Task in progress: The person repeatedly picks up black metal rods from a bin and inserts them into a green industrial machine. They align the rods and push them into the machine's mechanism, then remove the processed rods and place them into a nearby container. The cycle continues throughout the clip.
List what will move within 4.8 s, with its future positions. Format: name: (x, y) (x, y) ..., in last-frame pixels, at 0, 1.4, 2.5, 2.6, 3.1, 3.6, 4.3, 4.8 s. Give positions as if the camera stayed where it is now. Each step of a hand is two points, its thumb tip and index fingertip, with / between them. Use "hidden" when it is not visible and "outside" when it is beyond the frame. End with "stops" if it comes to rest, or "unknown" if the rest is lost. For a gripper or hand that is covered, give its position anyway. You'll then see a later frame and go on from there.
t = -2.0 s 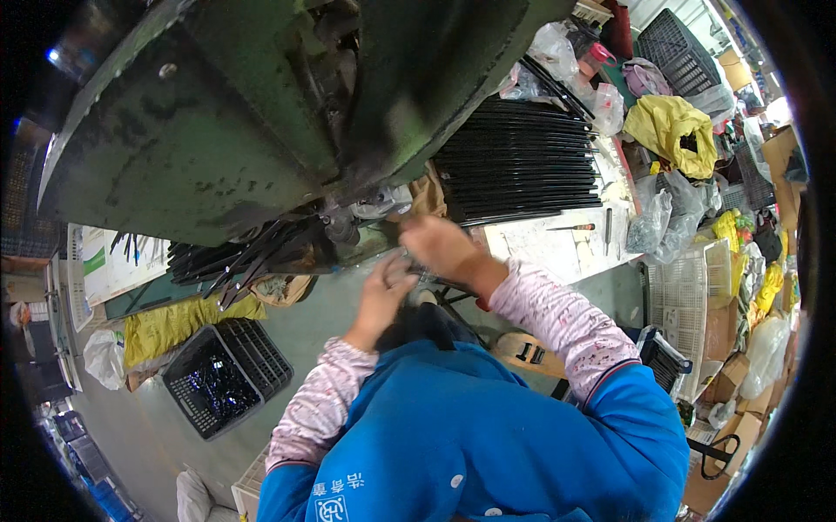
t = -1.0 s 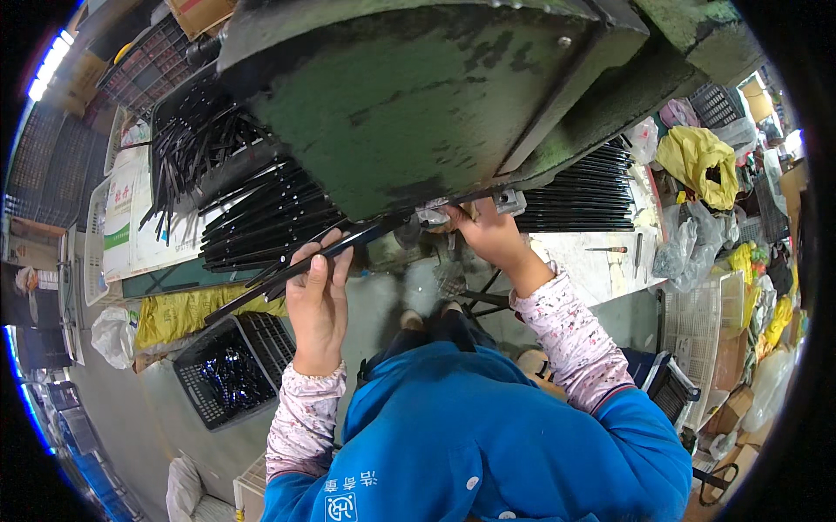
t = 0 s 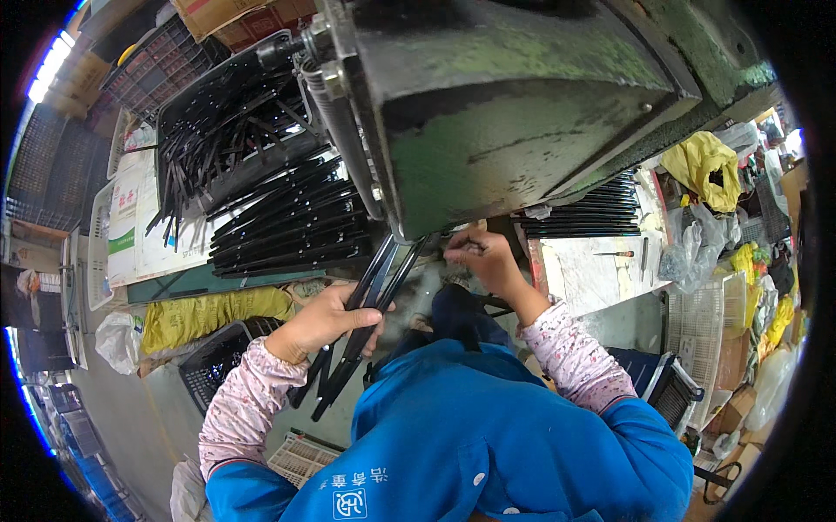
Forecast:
black hinged metal rod linkage: (359, 320) (362, 243) (315, 259) (295, 252) hidden hidden hidden hidden
black hinged metal rod linkage: hidden hidden hidden hidden hidden (238, 137) (436, 267) (437, 268)
left hand: (382, 313)/(389, 306) (386, 237)/(370, 221) (297, 240)/(306, 247) (287, 235)/(296, 250) (272, 111)/(270, 103) (244, 139)/(237, 131) (383, 223)/(390, 231) (383, 214)/(390, 218)
right hand: (450, 255)/(452, 249) (450, 243)/(452, 226) (475, 219)/(477, 206) (478, 218)/(480, 205) (495, 218)/(498, 207) (550, 245)/(552, 237) (470, 230)/(468, 215) (443, 231)/(421, 212)

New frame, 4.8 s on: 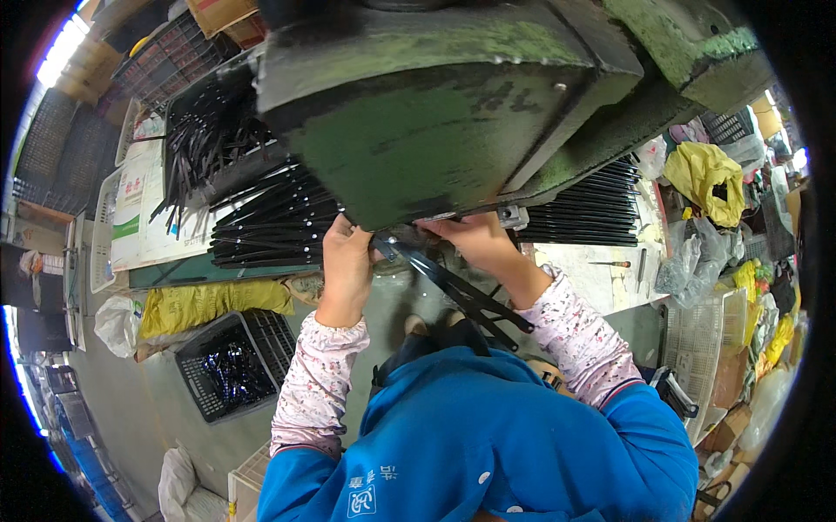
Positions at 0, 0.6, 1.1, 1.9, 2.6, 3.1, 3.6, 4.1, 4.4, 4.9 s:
black hinged metal rod linkage: (425, 268) (414, 263) (435, 264) (421, 248) (423, 253) (424, 252) (333, 247) (334, 244) (325, 233) (328, 240)
straight black metal rod: hidden (573, 244) (521, 225) (449, 231) (499, 245) (496, 255) (337, 241) (347, 238) (335, 226) (337, 231)
left hand: (373, 211)/(380, 216) (361, 225)/(357, 228) (386, 249)/(386, 237) (462, 272)/(468, 278) (466, 263)/(478, 263) (471, 258)/(483, 254) (352, 251)/(359, 247) (335, 241)/(347, 232) (325, 231)/(338, 226) (334, 235)/(343, 238)
right hand: (433, 231)/(412, 211) (542, 245)/(540, 240) (448, 255)/(436, 234) (424, 233)/(426, 217) (425, 237)/(426, 220) (455, 243)/(457, 232) (447, 212)/(452, 202) (446, 214)/(441, 195) (440, 225)/(434, 210) (429, 225)/(427, 213)

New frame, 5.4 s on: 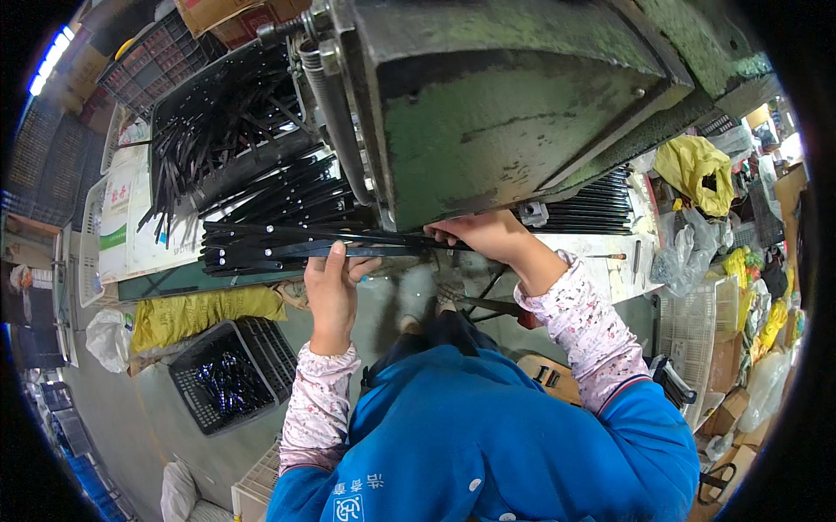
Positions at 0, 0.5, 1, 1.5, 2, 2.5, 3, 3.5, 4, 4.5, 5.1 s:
black hinged metal rod linkage: (333, 245) (329, 244) (326, 243) (349, 240) (348, 239) (360, 238) (343, 241) (320, 253) (319, 253) (346, 260) (336, 236)
straight black metal rod: (340, 236) (335, 234) (333, 225) (363, 227) hidden hidden hidden hidden hidden hidden hidden
straight black metal rod: hidden hidden hidden hidden hidden (571, 234) (445, 252) (407, 224) (407, 223) (417, 221) hidden
left hand: (337, 242)/(345, 237) (337, 242)/(341, 233) (336, 240)/(344, 235) (381, 244)/(380, 232) (378, 226)/(373, 217) (376, 242)/(388, 242) (414, 268)/(408, 251) (389, 242)/(390, 226) (384, 241)/(390, 225) (352, 238)/(348, 247) (342, 221)/(350, 212)
right hand: (427, 222)/(425, 226) (444, 227)/(439, 208) (461, 225)/(454, 199) (488, 194)/(491, 175) (427, 222)/(428, 217) (511, 238)/(514, 228) (431, 276)/(434, 244) (449, 231)/(441, 210) (452, 229)/(445, 205) (457, 210)/(457, 181) (450, 198)/(450, 183)

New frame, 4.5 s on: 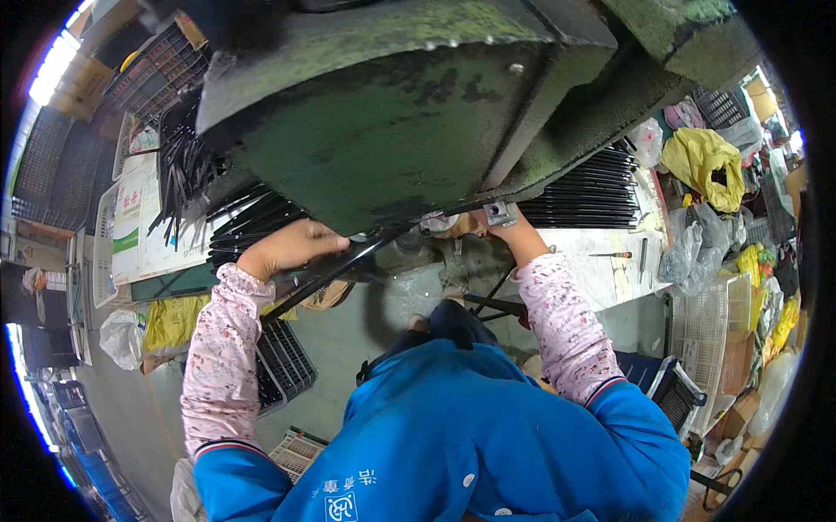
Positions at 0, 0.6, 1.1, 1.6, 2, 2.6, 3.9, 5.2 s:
black hinged metal rod linkage: (342, 261) (328, 238) (401, 264) (349, 249) (342, 249) (347, 254) (276, 226) hidden
left hand: (345, 240)/(343, 249) (332, 224)/(341, 215) (356, 198)/(358, 183) (361, 240)/(353, 228) (361, 241)/(353, 235) (360, 243)/(355, 238) (275, 206)/(270, 222) (220, 228)/(219, 217)
right hand: (455, 210)/(454, 182) (451, 198)/(451, 183) (454, 219)/(447, 203) (436, 215)/(431, 205) (467, 214)/(459, 192) (458, 224)/(455, 216) (536, 230)/(539, 223) (376, 282)/(370, 274)

